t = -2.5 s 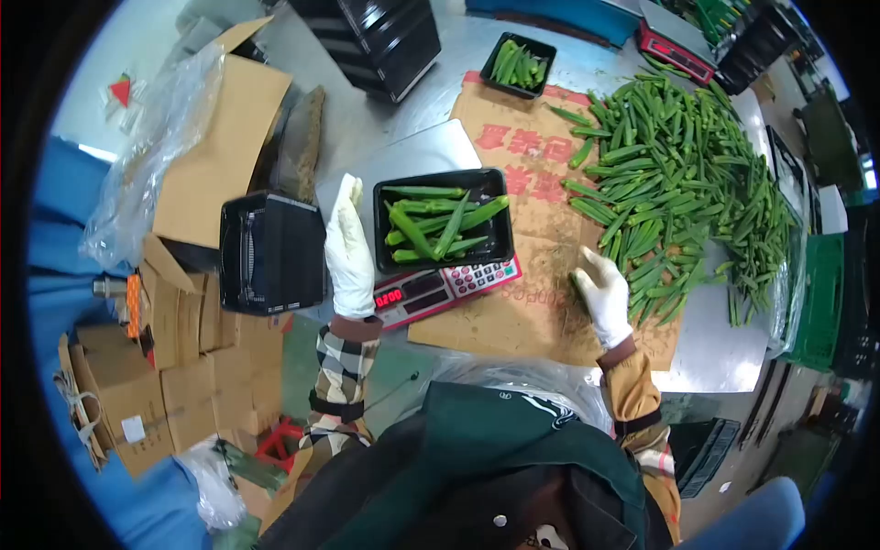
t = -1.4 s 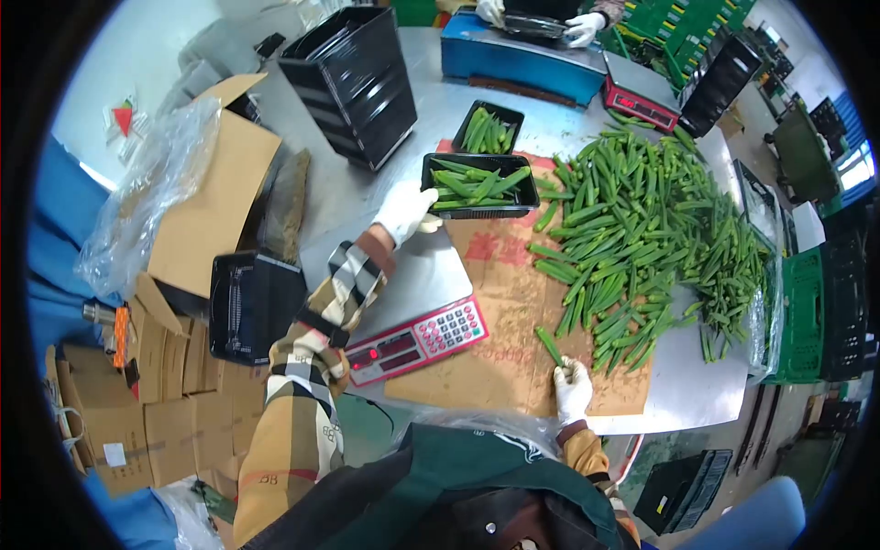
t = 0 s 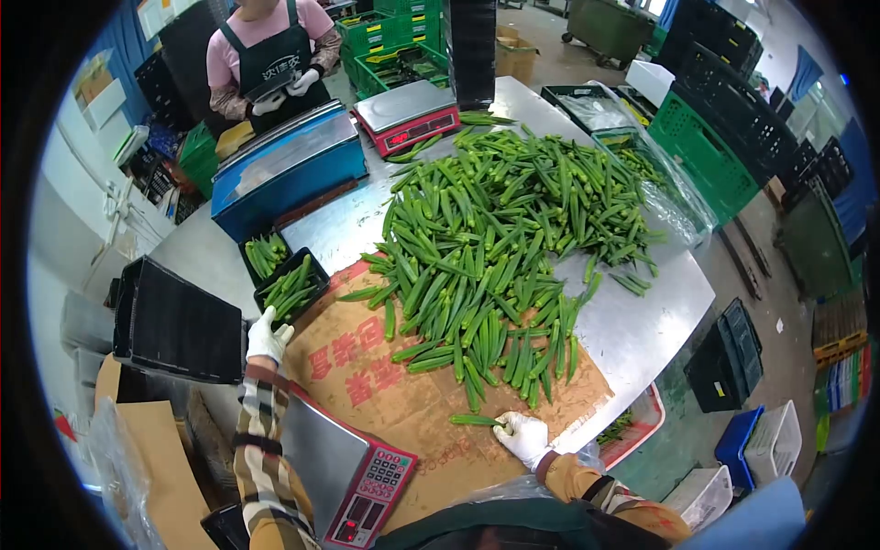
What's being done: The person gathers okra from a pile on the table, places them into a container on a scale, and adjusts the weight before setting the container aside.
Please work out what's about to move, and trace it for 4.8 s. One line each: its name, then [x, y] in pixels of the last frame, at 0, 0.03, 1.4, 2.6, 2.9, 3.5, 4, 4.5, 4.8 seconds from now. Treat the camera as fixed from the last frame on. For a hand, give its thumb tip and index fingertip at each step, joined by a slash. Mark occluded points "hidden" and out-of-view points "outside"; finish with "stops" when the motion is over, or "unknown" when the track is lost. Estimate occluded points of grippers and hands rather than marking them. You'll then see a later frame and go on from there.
okra pod: [473, 419] [475, 419] [522, 482] [522, 482] [522, 482] [522, 482] [522, 482] hidden hidden
bunch of okra pods: hidden hidden hidden hidden [454, 463] [451, 465] [456, 474] [477, 457] [467, 425]
bunch of okra pods: hidden hidden hidden [573, 417] [573, 417] [575, 405] [549, 405] [526, 417] [547, 400]
left hand: [270, 307]/[272, 308] [267, 311]/[265, 312] [317, 498]/[293, 482] [476, 469]/[452, 439] [427, 466]/[417, 443] [442, 477]/[440, 459] [450, 481]/[453, 467] [478, 463]/[477, 449] [482, 426]/[459, 413]
right hand: [496, 427]/[500, 423] [496, 427]/[500, 424] [532, 403]/[533, 389] [561, 411]/[570, 379] [567, 419]/[588, 389] [560, 394]/[572, 371] [529, 393]/[553, 356] [512, 410]/[525, 379] [529, 391]/[541, 363]

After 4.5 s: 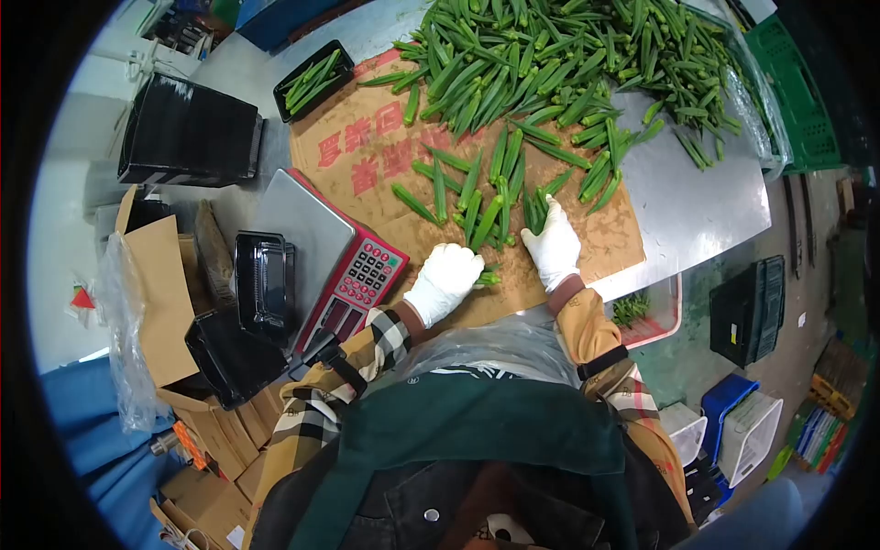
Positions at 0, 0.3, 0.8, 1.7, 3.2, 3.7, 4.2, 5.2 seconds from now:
black plastic tray: [264, 285] [264, 285] [264, 285] [264, 285] [264, 285] [264, 285] [264, 285] [301, 91]
bunch of okra pods: [474, 275] [470, 227] [492, 206] [487, 202] [249, 292] [249, 292] [249, 292] [297, 93]
bunch of okra pods: [536, 213] [569, 200] [555, 188] [541, 219] hidden hidden hidden hidden
okra pod: hidden hidden hidden hidden hidden [241, 287] [168, 352] [249, 117]
left hand: [474, 283]/[477, 264] [486, 233]/[463, 210] [488, 224]/[486, 208] [497, 207]/[489, 185] [182, 321]/[192, 305] [255, 297]/[238, 290] [178, 351]/[187, 348] [267, 115]/[268, 114]
right hand: [528, 231]/[552, 198] [553, 213]/[574, 188] [539, 206]/[557, 178] [529, 224]/[550, 201] [456, 244]/[442, 251] [506, 267]/[499, 278] stops

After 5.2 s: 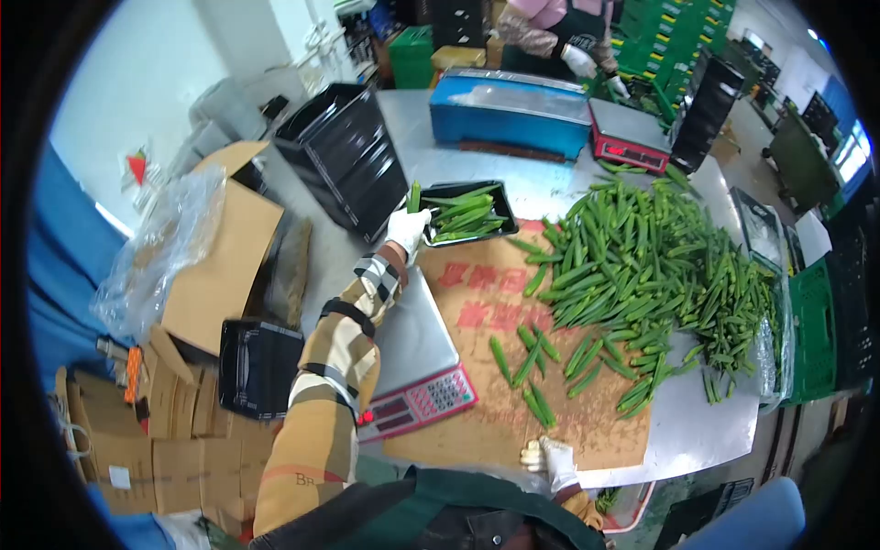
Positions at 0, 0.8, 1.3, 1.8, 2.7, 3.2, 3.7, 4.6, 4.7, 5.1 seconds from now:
black plastic tray: [253, 368] [253, 364] [224, 328] [351, 354] stops
okra pod: [414, 199] [253, 361] [253, 367] [477, 377] [513, 342] hidden hidden hidden hidden hidden
bunch of okra pods: hidden [525, 354] [525, 354] [525, 354] [518, 342] [547, 344] [552, 353] [376, 348] [346, 342] hidden
bunch of okra pods: [539, 406] [539, 406] [539, 406] [535, 402] [579, 346] [639, 390] [645, 405] [389, 354] [362, 349] [350, 355]
left hand: [430, 211]/[429, 210] [262, 369]/[260, 379] [259, 363]/[253, 355] [487, 386]/[480, 377] [516, 356]/[498, 349] [539, 349]/[558, 315] [552, 366]/[550, 350] [385, 362]/[387, 326] [358, 349]/[361, 312] [291, 344]/[292, 321]
right hand: [542, 438]/[531, 445] [542, 436]/[529, 444] [535, 437]/[527, 440] [533, 416]/[551, 393] [571, 354]/[601, 340] [629, 397]/[642, 388] [637, 406]/[649, 402] [383, 375]/[410, 337] [361, 370]/[391, 336] [536, 410]/[534, 399]

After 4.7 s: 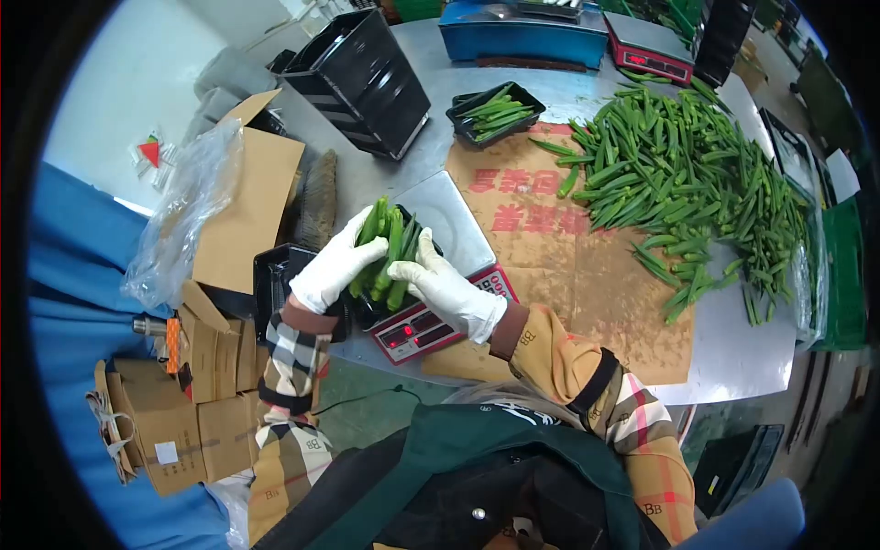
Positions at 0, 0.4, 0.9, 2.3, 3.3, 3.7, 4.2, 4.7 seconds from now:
black plastic tray: [384, 275] [384, 275] [384, 275] [521, 174] [506, 144] stops
bunch of okra pods: [393, 256] [383, 267] [383, 267] [517, 175] [506, 143] stops
okra pod: [568, 183] [568, 183] [568, 183] [568, 183] [568, 183] [570, 178] [497, 142] hidden
left hand: [386, 244]/[388, 211] [320, 259]/[320, 237] [332, 299]/[323, 293] [487, 186]/[482, 187] [558, 186]/[548, 166] [571, 191]/[563, 183] [494, 152]/[495, 125] [292, 288]/[291, 291]
right hand: [391, 268]/[422, 236] [578, 314]/[575, 305] [598, 322]/[595, 320] [602, 319]/[596, 318] [623, 237]/[626, 232] [587, 247]/[592, 225] [584, 260]/[590, 230] [580, 267]/[588, 235]

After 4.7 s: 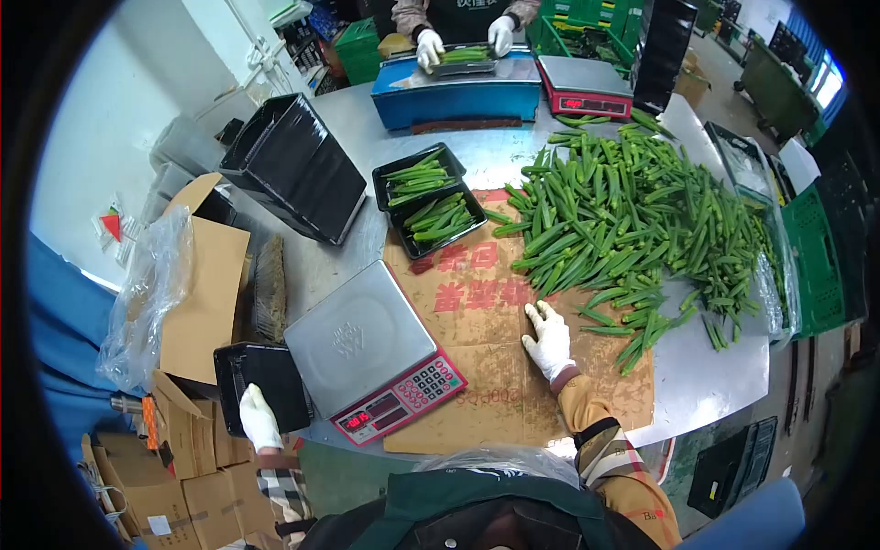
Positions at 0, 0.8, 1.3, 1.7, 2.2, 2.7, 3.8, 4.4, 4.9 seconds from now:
black plastic tray: [252, 389] [336, 332] stops
bunch of okra pods: hidden hidden hidden hidden hidden [511, 394] [504, 396] [513, 371] [500, 400]
bunch of okra pods: hidden hidden hidden hidden hidden hidden [591, 310] [587, 401] [583, 406]
left hand: [252, 383]/[252, 385] [436, 323]/[433, 292] [562, 218]/[551, 220] [600, 244]/[586, 227] [594, 297]/[588, 295] [525, 340]/[516, 315] [491, 404]/[495, 390] [509, 375]/[515, 360] [491, 407]/[497, 394]
right hand: [525, 338]/[530, 305] [636, 335]/[641, 324] [616, 270]/[613, 274] [606, 265]/[614, 272] [586, 308]/[597, 296] [630, 375]/[647, 360] [581, 311]/[592, 295] [585, 410]/[598, 397] [575, 414]/[589, 397]

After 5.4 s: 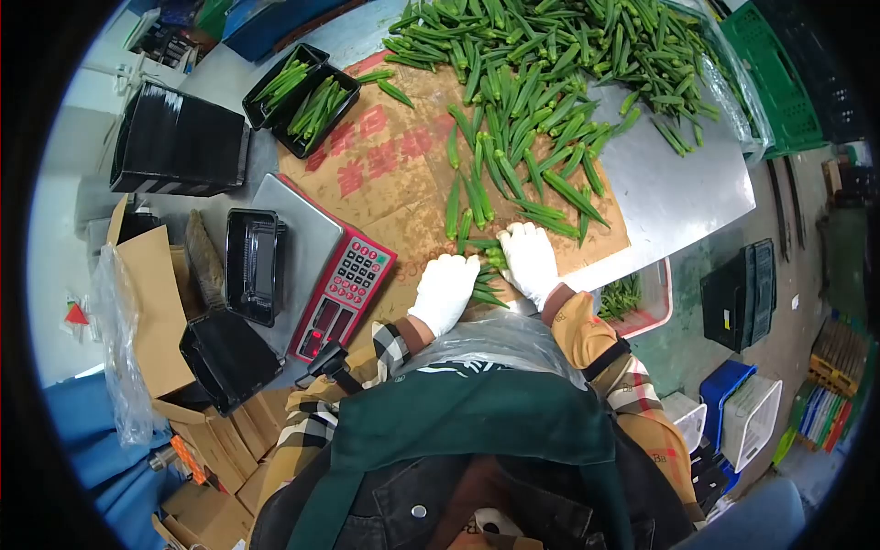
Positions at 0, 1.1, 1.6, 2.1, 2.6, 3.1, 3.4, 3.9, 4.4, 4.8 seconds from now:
bunch of okra pods: [478, 280] [457, 240] [410, 254] [212, 278] [197, 291] stops
bunch of okra pods: [498, 254] [478, 189] [446, 245] [237, 266] hidden hidden hidden hidden hidden hidden
left hand: [465, 284]/[468, 271] [456, 256]/[440, 236] [365, 238]/[403, 224] [177, 257]/[207, 236] [187, 283]/[196, 275] [268, 277]/[257, 284] [258, 282]/[247, 277] [216, 284]/[230, 273] [215, 294]/[234, 283] [199, 327]/[203, 320]
right hand: [506, 266]/[503, 235] [478, 210]/[492, 185] [450, 240]/[434, 231] [221, 250]/[219, 237] [425, 225]/[418, 232] [450, 248]/[449, 249] [454, 247]/[450, 248] stops

